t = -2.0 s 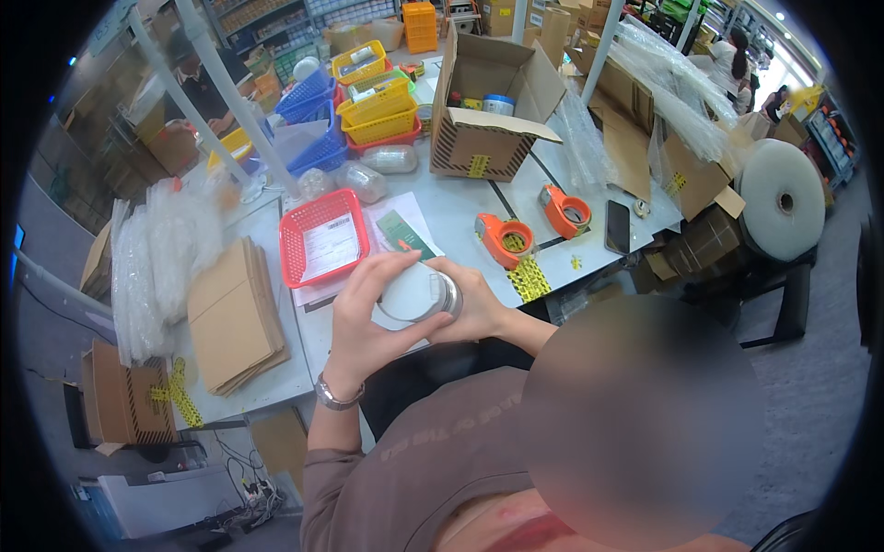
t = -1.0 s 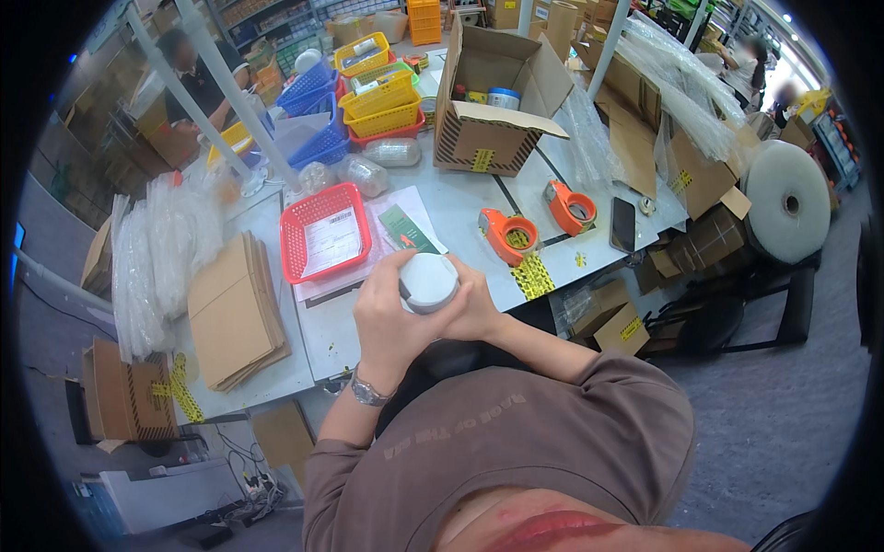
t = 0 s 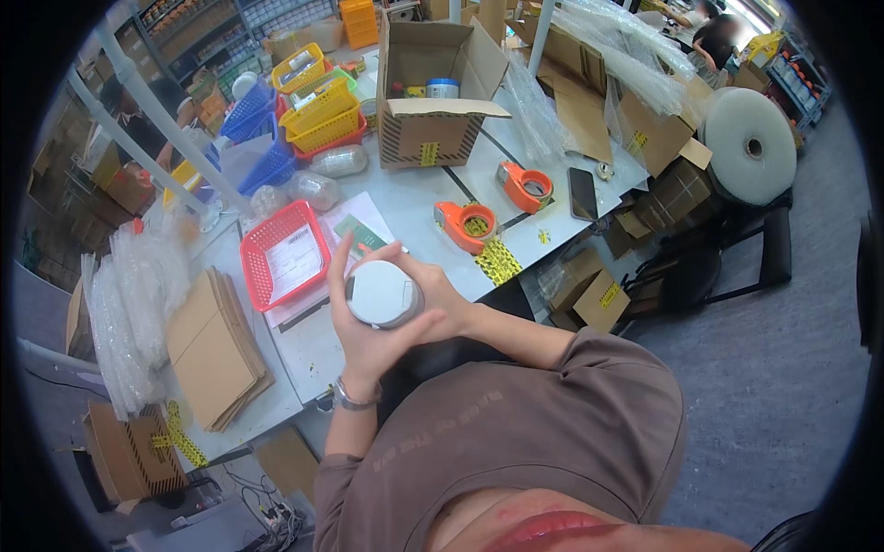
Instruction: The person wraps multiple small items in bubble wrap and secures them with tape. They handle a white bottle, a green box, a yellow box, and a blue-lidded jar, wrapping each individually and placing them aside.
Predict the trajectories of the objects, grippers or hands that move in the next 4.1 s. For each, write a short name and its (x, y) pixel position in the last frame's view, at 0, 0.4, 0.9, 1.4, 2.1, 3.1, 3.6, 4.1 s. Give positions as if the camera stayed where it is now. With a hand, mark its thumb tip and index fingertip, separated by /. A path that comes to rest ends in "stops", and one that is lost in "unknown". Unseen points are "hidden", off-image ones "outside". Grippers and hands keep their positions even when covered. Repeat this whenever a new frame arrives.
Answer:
grey bottle with white lid: (385, 297) (403, 291) (415, 325) (423, 308) (526, 94) hidden hidden hidden
bubble wrap sheet: (535, 113) (535, 113) (535, 113) (535, 113) hidden (555, 122) (532, 168) (333, 297)
left hand: (441, 314)/(347, 233) (355, 302)/(329, 252) (423, 306)/(412, 265) (440, 303)/(429, 258) (381, 326)/(382, 333) (393, 330)/(389, 331) (400, 296)/(385, 276) (344, 350)/(328, 334)
right hand: (388, 337)/(377, 264) (391, 326)/(430, 202) (429, 352)/(379, 328) (434, 346)/(405, 313) (509, 94)/(525, 88) (570, 100)/(575, 102) (505, 212)/(495, 180) (460, 248)/(462, 224)

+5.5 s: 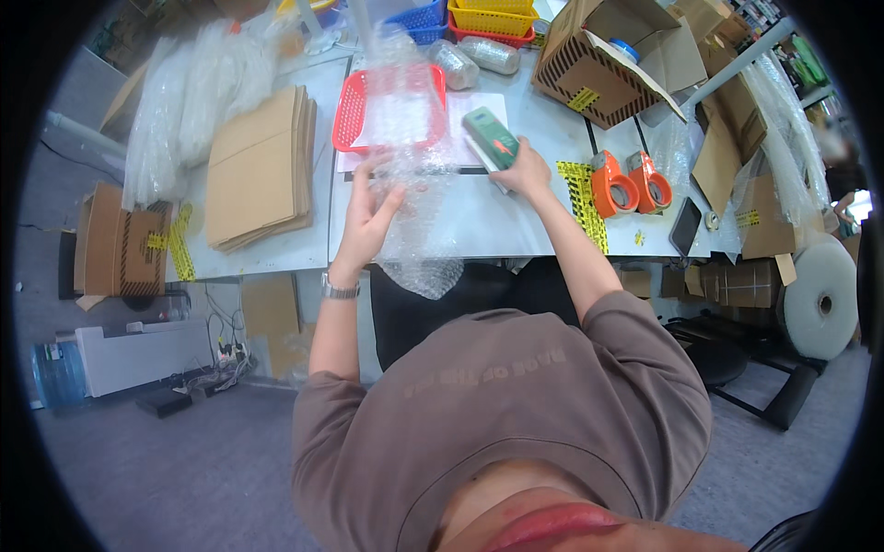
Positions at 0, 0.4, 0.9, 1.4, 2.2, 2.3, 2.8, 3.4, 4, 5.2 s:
pair of green and white-teal boxes: (492, 142) (587, 161) (572, 107) (539, 67) (492, 172) (498, 174) (516, 179) (515, 186) stops
bubble wrap sheet: (410, 172) (482, 162) (492, 163) (518, 162) (520, 149) stops
left hand: (398, 185)/(398, 174) (487, 147)/(480, 149) (454, 119)/(427, 121) (507, 225)/(499, 190) (490, 162)/(460, 150) (490, 164)/(458, 157) (488, 187)/(472, 144) (481, 201)/(467, 162) (462, 249)/(471, 214) (474, 170)/(465, 172)
right hand: (495, 176)/(521, 140) (613, 187)/(564, 147) (572, 137)/(556, 117) (529, 84)/(547, 80) (546, 176)/(522, 171) (537, 180)/(535, 170) (542, 198)/(547, 162) (541, 207)/(549, 176) (541, 255)/(553, 223) (548, 174)/(550, 168)

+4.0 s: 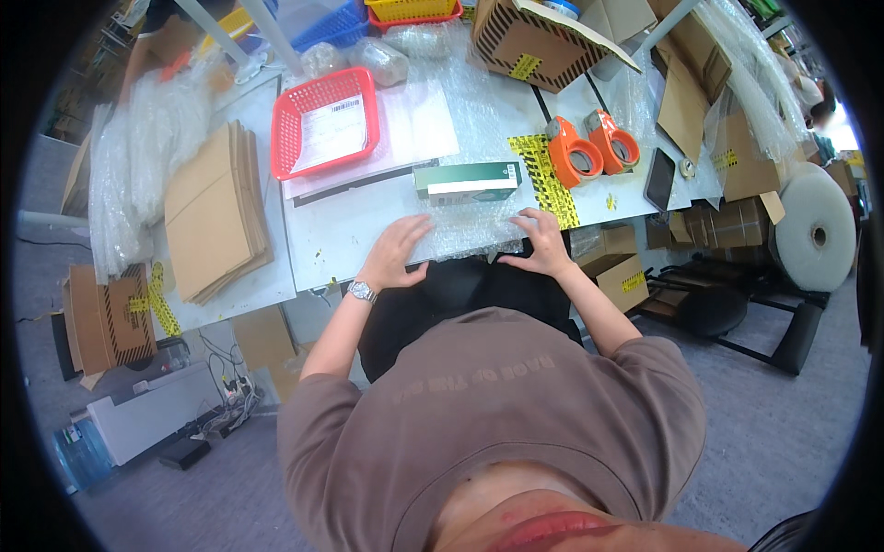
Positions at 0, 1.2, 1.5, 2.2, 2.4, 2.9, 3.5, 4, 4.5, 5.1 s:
pair of green and white-teal boxes: (468, 181) (469, 181) (469, 197) (472, 193) (474, 190) (467, 186) (464, 182) (469, 232) (469, 211) (464, 181)
bubble wrap sheet: (470, 149) (465, 144) (465, 158) (467, 154) (467, 155) (464, 164) (464, 166) (469, 204) (469, 196) (464, 182)
left hand: (426, 256)/(426, 221) (422, 173)/(414, 177) (422, 187)/(419, 185) (421, 188)/(417, 169) (423, 210)/(436, 181) (439, 215)/(421, 189) (427, 160)/(430, 146) (443, 172)/(448, 142) (453, 163)/(450, 155) (458, 222)/(472, 207)
right hand: (510, 246)/(515, 212) (502, 160)/(503, 153) (501, 169)/(493, 168) (503, 171)/(495, 157) (515, 187)/(494, 168) (500, 199)/(499, 169) (460, 208)/(444, 159) (480, 259)/(470, 216) (471, 226)/(467, 184) (494, 205)/(494, 171)

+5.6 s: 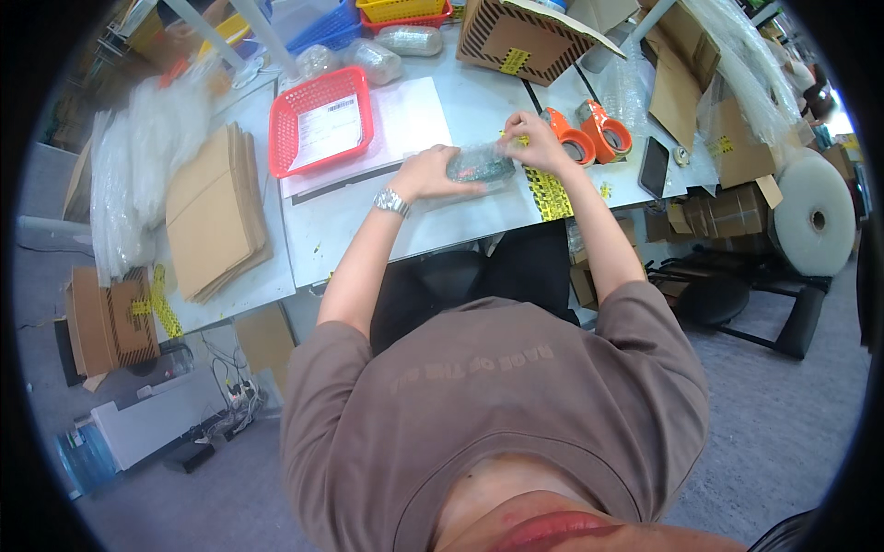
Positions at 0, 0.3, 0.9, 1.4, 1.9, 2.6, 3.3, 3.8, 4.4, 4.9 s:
pair of green and white-teal boxes: (467, 168) (469, 173) (459, 181) (450, 171) (453, 149) (452, 150) (445, 144) (439, 149) (441, 146) (432, 140)
bubble wrap sheet: (467, 168) (469, 173) (459, 181) (450, 171) (453, 149) (452, 150) (445, 144) (439, 149) (441, 146) (432, 140)
orange tape dispenser: (569, 139) (569, 139) (569, 139) (569, 139) (565, 136) (573, 154) (480, 174) (486, 187) (485, 189) (528, 189)
left hand: (473, 183)/(453, 148) (434, 198)/(454, 171) (429, 191)/(452, 159) (412, 220)/(426, 200) (453, 183)/(427, 138) (449, 191)/(425, 136) (444, 192)/(417, 135) (440, 172)/(425, 150) (424, 181)/(443, 140) (420, 181)/(448, 153)
right hand: (503, 156)/(498, 141) (505, 181)/(495, 157) (489, 180)/(470, 159) (486, 175)/(467, 164) (540, 154)/(568, 119) (598, 194)/(574, 132) (479, 191)/(479, 144) (494, 205)/(480, 169) (487, 198)/(472, 177) (517, 189)/(519, 181)

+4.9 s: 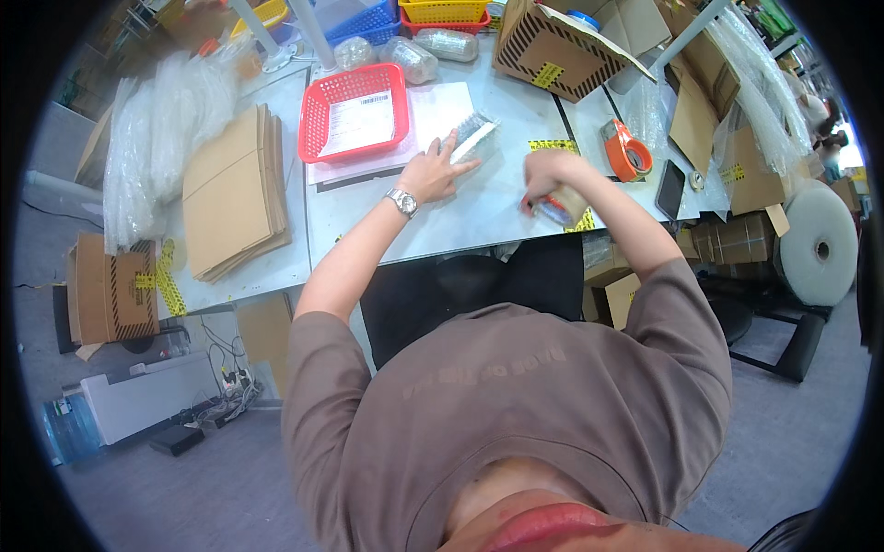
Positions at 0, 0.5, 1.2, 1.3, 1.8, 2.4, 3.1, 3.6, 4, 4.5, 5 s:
pair of green and white-teal boxes: (464, 144) (460, 145) (434, 38) (436, 26) (434, 34) stops
bubble wrap sheet: (464, 144) (460, 145) (434, 38) (436, 26) (434, 34) stops
orange tape dispenser: (555, 200) (574, 155) (585, 153) stops
open cardboard box: (575, 43) (575, 43) (575, 43) (575, 43) (575, 43) (553, 41) (571, 42) (572, 36) (566, 23) (580, 36) (580, 36)
small yellow box: hidden hidden (559, 10) (559, 10) (559, 10) (559, 10) outside outside (573, 0) (479, 153) (460, 150)
bubble wrap sheet: hidden (649, 115) (649, 115) (649, 115) (649, 115) (649, 115) (649, 115) (649, 115) (649, 115) (649, 115) (679, 93)
left hand: (449, 182)/(479, 157) (483, 162)/(449, 133) (453, 200)/(437, 173) (458, 205)/(448, 180) (462, 220)/(454, 199) (524, 95)/(534, 63) (545, 104)/(541, 78) (546, 100)/(541, 69) (536, 63)/(526, 44) (460, 139)/(461, 139) (470, 167)/(428, 137)
right hand: (543, 199)/(546, 193) (545, 181)/(553, 153) (455, 73)/(468, 35) (437, 67)/(439, 29) (612, 45)/(615, 21) (545, 90)/(562, 48) (532, 20)/(536, 8) (538, 5)/outside (571, 47)/outside (605, 142)/(606, 123) (702, 104)/(697, 100)

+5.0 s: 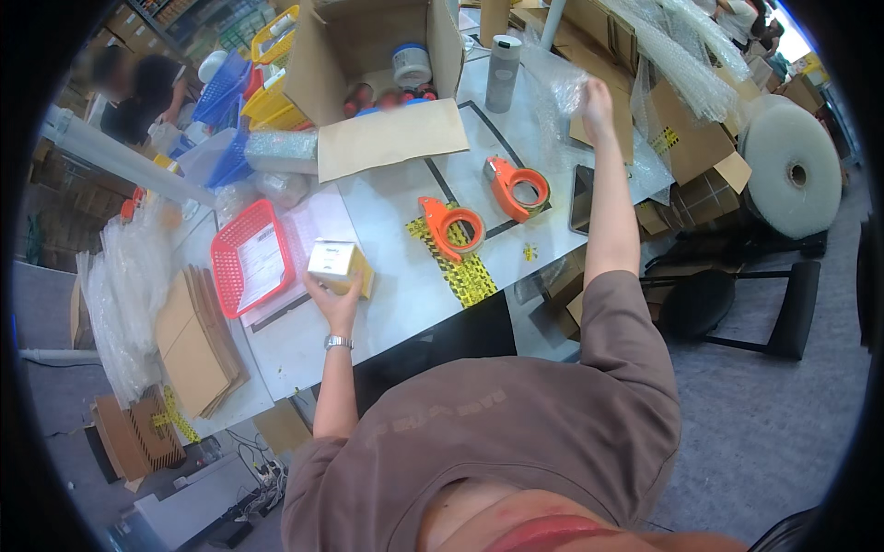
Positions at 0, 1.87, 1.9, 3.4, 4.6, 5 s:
small yellow box: (340, 266) hidden hidden (380, 273) (363, 319) (361, 319)
bubble wrap sheet: (555, 80) (290, 268) (298, 262) (368, 287) (349, 285) (349, 285)
left hand: (357, 275)/(312, 264) (301, 346)/(287, 335) (299, 346)/(289, 335) (380, 319)/(356, 290) (355, 350)/(330, 310) (354, 350)/(324, 309)
right hand: (588, 79)/(581, 76) (305, 344)/(298, 327) (310, 341)/(302, 327) (387, 304)/(384, 266) (401, 330)/(388, 284) (401, 327)/(387, 283)

